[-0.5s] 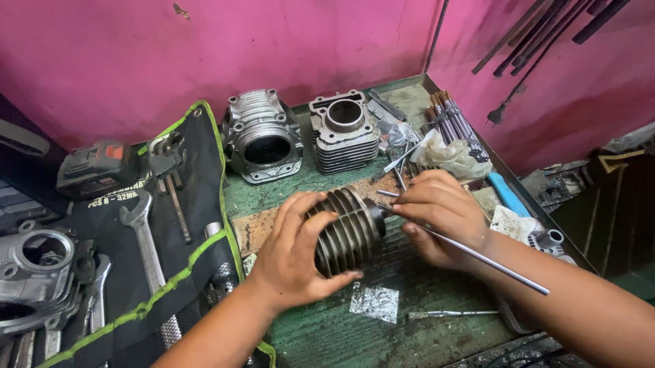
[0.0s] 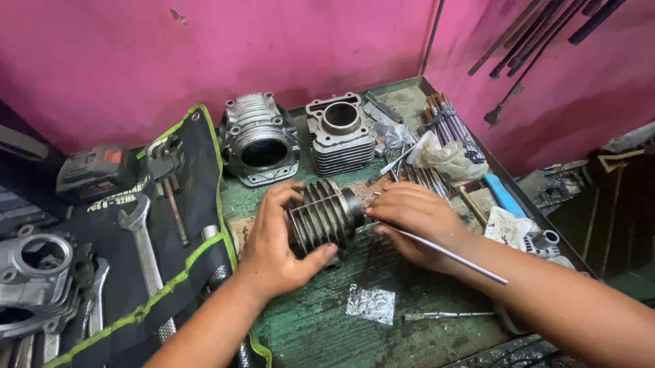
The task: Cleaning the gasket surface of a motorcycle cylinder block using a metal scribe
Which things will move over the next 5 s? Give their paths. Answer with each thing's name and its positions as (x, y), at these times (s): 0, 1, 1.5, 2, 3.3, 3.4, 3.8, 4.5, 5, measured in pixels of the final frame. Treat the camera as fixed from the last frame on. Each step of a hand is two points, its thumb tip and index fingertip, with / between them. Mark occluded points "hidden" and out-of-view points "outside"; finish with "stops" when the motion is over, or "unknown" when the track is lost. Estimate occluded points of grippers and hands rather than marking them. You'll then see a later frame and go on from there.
long metal scribe: (435, 246) (426, 218) (439, 218) (435, 236) (426, 251) (425, 246) (426, 215) (425, 237) (425, 244)
left hand: (331, 248)/(301, 198) (314, 222)/(292, 181) (321, 237)/(293, 189) (324, 225)/(292, 179) (345, 255)/(331, 192) (346, 254)/(330, 193) (351, 252)/(328, 192) (352, 256)/(330, 198) (348, 252)/(326, 194)
right hand: (372, 228)/(368, 216) (380, 203)/(358, 192) (383, 202)/(364, 192) (383, 209)/(363, 196) (366, 238)/(359, 235) (363, 243)/(357, 242) (361, 219)/(360, 219) (362, 236)/(358, 232) (363, 240)/(357, 235)

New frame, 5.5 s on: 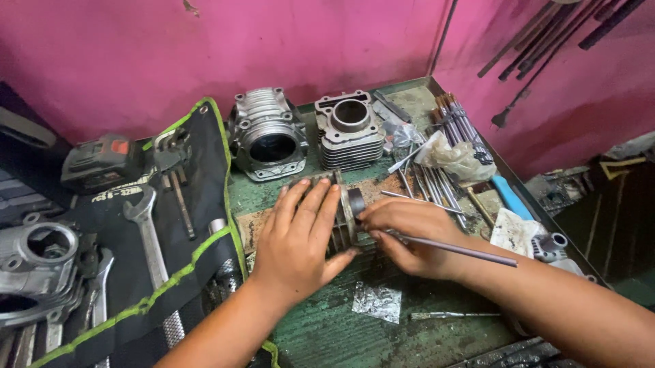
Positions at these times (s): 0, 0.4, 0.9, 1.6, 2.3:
long metal scribe: (438, 245) (436, 242) (425, 210) (422, 212) (421, 216)
left hand: (354, 249)/(335, 190) (355, 250)/(335, 190) (354, 239)/(348, 223) (329, 228)/(322, 241) (328, 212)/(328, 236)

